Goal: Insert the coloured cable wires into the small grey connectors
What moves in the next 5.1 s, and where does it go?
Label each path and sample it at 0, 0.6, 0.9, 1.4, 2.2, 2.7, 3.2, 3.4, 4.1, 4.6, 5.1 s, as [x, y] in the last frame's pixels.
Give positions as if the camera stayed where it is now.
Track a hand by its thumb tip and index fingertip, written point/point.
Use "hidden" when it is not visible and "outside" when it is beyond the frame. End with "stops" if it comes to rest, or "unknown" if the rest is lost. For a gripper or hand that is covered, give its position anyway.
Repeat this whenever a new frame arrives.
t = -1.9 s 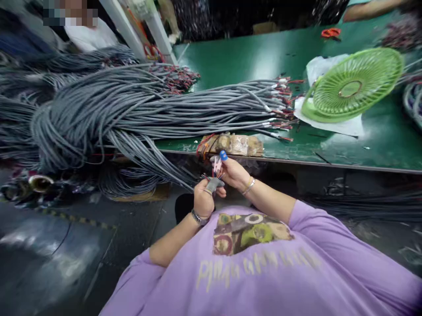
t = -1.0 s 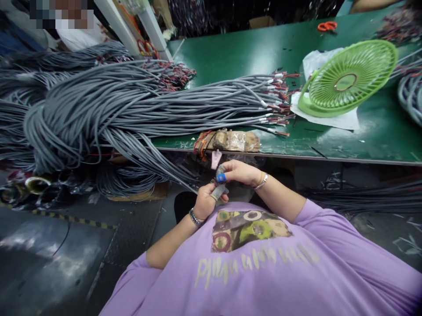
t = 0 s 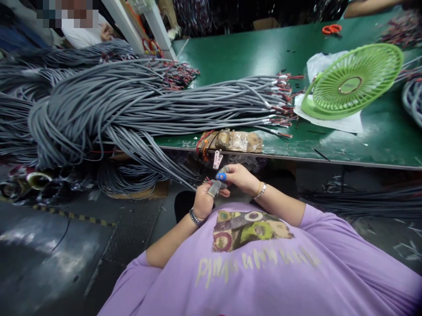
left hand: [220, 182]/[226, 189] [220, 182]/[226, 190] [215, 181]/[221, 189] [213, 176]/[218, 185] [216, 176]/[220, 185] [216, 176]/[220, 183] [218, 175]/[220, 182] [216, 177]/[220, 184] [214, 175]/[219, 178] [214, 176]/[218, 181] [210, 179]/[215, 182]
right hand: [216, 177]/[221, 179] [213, 176]/[221, 178] [217, 176]/[224, 178] [220, 152]/[220, 164] [225, 144]/[213, 160] [219, 150]/[213, 161] [220, 147]/[213, 158] [223, 147]/[215, 160] [221, 149]/[213, 161] [226, 146]/[216, 160] [232, 154]/[227, 165]

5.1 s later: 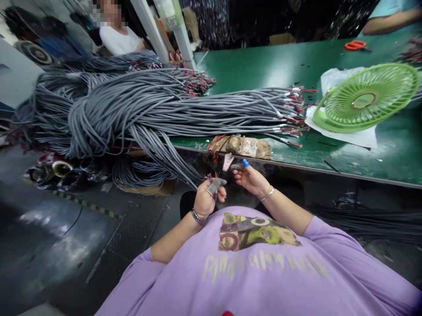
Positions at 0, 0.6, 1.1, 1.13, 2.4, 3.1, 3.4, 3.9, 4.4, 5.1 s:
single grey cable with coloured wires: [194, 186] [238, 158] [245, 132] [245, 132] [255, 132] stops
bunch of grey cables with coloured wires: hidden hidden hidden hidden [145, 81] [161, 197] [190, 177] [201, 184] [200, 193] [205, 202]
left hand: [219, 179]/[224, 183] [223, 177]/[220, 171] [207, 137]/[211, 127] [207, 137]/[211, 127] [157, 85]/[152, 81] [186, 199]/[197, 192] [210, 184]/[216, 185] [218, 191]/[218, 189] [216, 191]/[223, 186] [215, 202]/[222, 191]
right hand: [242, 158]/[236, 168] [284, 154]/[277, 159] [292, 140]/[287, 141] [292, 140]/[287, 140] [298, 138]/[291, 139] [296, 140]/[293, 140] [298, 139]/[295, 137] [214, 195]/[213, 187] [223, 188]/[223, 191] [215, 199]/[214, 199]

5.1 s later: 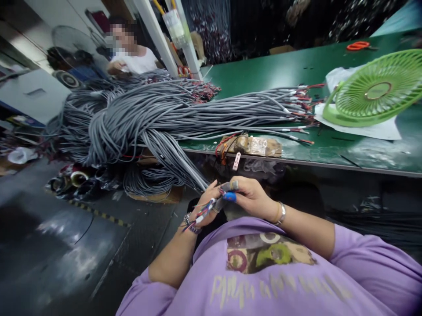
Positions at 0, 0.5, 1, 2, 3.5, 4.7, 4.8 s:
bunch of grey cables with coloured wires: [214, 202] [218, 191] [217, 191] [215, 196] [214, 184] [216, 186] [219, 186]
left hand: [225, 202]/[232, 191] [230, 196]/[230, 200] [230, 203]/[233, 197] [208, 202]/[212, 201] [232, 185]/[233, 191] [233, 186]/[233, 194] [237, 191]/[234, 197]
right hand: [225, 196]/[224, 197] [231, 187]/[227, 191] [224, 194]/[225, 195] [230, 190]/[232, 190] [236, 182]/[238, 183] [228, 180]/[234, 182] [228, 182]/[234, 183]

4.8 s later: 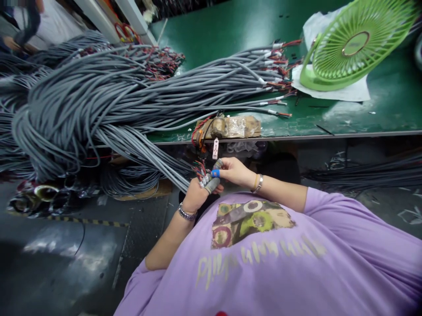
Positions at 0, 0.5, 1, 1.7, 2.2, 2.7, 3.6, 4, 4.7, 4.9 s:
bunch of grey cables with coloured wires: [202, 179] [195, 177] [196, 178] [193, 177] [192, 166] [198, 163] [194, 169] [197, 167] [196, 173] [195, 172]
left hand: [221, 180]/[220, 186] [212, 171]/[212, 177] [214, 172]/[213, 179] [210, 171]/[211, 177] [212, 171]/[210, 179] [213, 168]/[212, 173] [215, 171]/[215, 177] [217, 167]/[218, 173] [216, 171]/[215, 179] [214, 169]/[215, 175]
right hand: [209, 174]/[217, 173] [210, 170]/[215, 169] [209, 168]/[216, 169] [215, 164]/[219, 169] [214, 141]/[215, 154] [217, 136]/[212, 151] [216, 142]/[212, 150] [217, 134]/[208, 149] [219, 135]/[209, 149] [217, 142]/[213, 149]

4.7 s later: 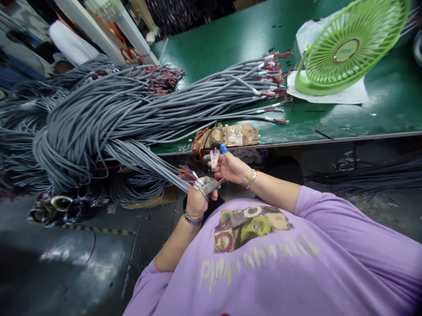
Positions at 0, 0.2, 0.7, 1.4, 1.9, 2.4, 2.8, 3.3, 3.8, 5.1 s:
right hand: [218, 145]/[209, 158] [217, 151]/[213, 158] [215, 151]/[211, 161] [215, 143]/[209, 159] [220, 143]/[210, 159] [218, 146]/[211, 160] [216, 143]/[210, 158] [220, 145]/[210, 159] [216, 146]/[211, 158] [218, 153]/[216, 171]

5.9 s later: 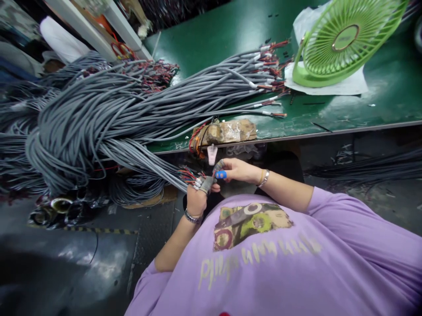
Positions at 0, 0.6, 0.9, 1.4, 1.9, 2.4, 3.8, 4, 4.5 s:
right hand: [214, 177]/[216, 175] [209, 174]/[215, 178] [205, 178]/[210, 181] [206, 175]/[213, 177] [206, 175]/[213, 175] [208, 178]/[214, 177] [214, 140]/[208, 155] [216, 140]/[206, 157] [216, 145]/[212, 158]

